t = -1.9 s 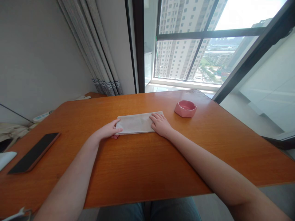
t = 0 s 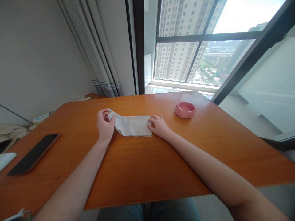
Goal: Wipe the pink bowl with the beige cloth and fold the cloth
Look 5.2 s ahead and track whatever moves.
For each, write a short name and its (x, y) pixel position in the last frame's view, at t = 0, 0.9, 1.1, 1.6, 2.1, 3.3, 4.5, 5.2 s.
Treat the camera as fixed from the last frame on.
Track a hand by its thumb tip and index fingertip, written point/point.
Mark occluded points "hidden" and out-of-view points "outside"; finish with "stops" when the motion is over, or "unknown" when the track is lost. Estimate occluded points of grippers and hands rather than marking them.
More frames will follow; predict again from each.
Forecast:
beige cloth: (132, 125) (135, 125) (138, 126) (156, 127) (196, 128) (200, 130) stops
pink faceted bowl: (185, 110) (185, 110) (185, 110) (185, 110) (185, 110) (185, 110) (180, 108) (129, 116)
left hand: (115, 116)/(109, 111) (146, 134)/(147, 128) (136, 126)/(138, 121) (135, 124)/(138, 129) (138, 130)/(141, 130) (141, 134)/(143, 136) (138, 131)/(142, 132) (132, 125)/(128, 124)
right hand: (148, 125)/(148, 121) (147, 126)/(145, 125) (148, 122)/(144, 114) (158, 132)/(162, 133) (200, 128)/(198, 128) (141, 135)/(134, 129) (175, 112)/(178, 113) (149, 125)/(145, 116)

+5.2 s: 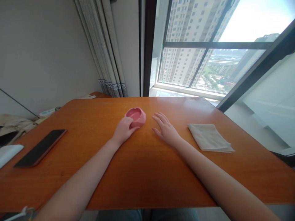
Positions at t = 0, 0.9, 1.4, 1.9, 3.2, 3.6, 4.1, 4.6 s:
beige cloth: (208, 137) (197, 136) (161, 138) (153, 135) (94, 143) stops
pink faceted bowl: (136, 117) (97, 116) stops
left hand: (138, 127)/(133, 125) (106, 119)/(103, 119) (115, 116)/(112, 110) (150, 145)/(149, 143) (152, 129)/(152, 127) (154, 131)/(155, 129) (153, 131)/(153, 131) (153, 130)/(154, 131)
right hand: (154, 128)/(152, 118) (191, 126)/(190, 125) (160, 126)/(158, 122) (171, 120)/(168, 116) (167, 122)/(164, 120) (156, 126)/(153, 123) (153, 126)/(154, 128) (153, 126)/(154, 128)

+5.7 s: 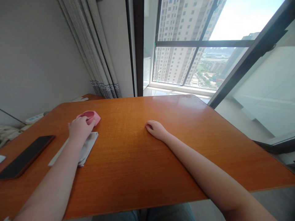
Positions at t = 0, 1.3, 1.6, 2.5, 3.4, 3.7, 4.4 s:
beige cloth: (82, 149) (82, 149) (82, 149) hidden (157, 110) (144, 122) (143, 124)
pink faceted bowl: (89, 119) (141, 121) (141, 122) (141, 123) (141, 123) (138, 122) hidden
left hand: (95, 120)/(89, 120) (142, 132)/(139, 131) (142, 133)/(142, 123) unknown
right hand: (147, 126)/(145, 128) (152, 120)/(151, 120) (153, 121)/(151, 120) (154, 122)/(151, 120) (160, 111)/(158, 108) (148, 130)/(141, 122) (142, 129)/(139, 128)

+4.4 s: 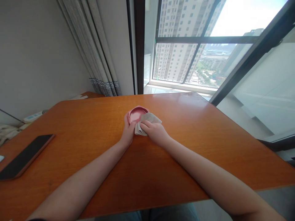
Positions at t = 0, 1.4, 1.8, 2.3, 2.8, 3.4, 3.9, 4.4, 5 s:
right hand: (146, 128)/(142, 126) (146, 129)/(143, 128) (150, 125)/(147, 126) (150, 127)/(146, 127) (148, 129)/(144, 128) (147, 129)/(145, 129) (149, 127)/(147, 128) stops

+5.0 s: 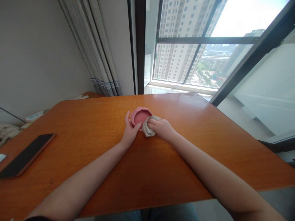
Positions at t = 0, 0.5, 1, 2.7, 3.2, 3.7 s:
beige cloth: (150, 126) (151, 125) (150, 126) (151, 126) (156, 117) (147, 124)
pink faceted bowl: (141, 118) (142, 119) (141, 118) (141, 117) (141, 121) (134, 116)
left hand: (141, 123)/(130, 111) (141, 125)/(133, 111) (139, 123)/(132, 111) (139, 123)/(134, 114) (139, 121)/(138, 115) (133, 119)/(130, 118)
right hand: (150, 126)/(149, 128) (152, 125)/(150, 126) (151, 126)/(149, 126) (152, 125)/(148, 125) (156, 120)/(153, 116) (147, 131)/(142, 122)

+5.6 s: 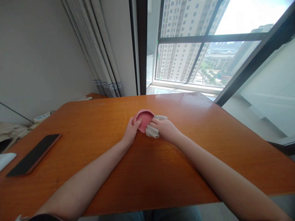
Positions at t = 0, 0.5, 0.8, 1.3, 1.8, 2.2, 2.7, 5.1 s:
beige cloth: (155, 126) (147, 130) (156, 126) (147, 130) (150, 130) (152, 129) (147, 131) (160, 114)
pink faceted bowl: (145, 120) (145, 118) (145, 121) (145, 119) (145, 120) (144, 120) (143, 119) (150, 125)
right hand: (155, 129)/(151, 128) (148, 131)/(144, 130) (156, 128)/(152, 128) (146, 134)/(143, 128) (150, 133)/(145, 130) (153, 130)/(149, 129) (147, 134)/(144, 130) (160, 112)/(151, 109)

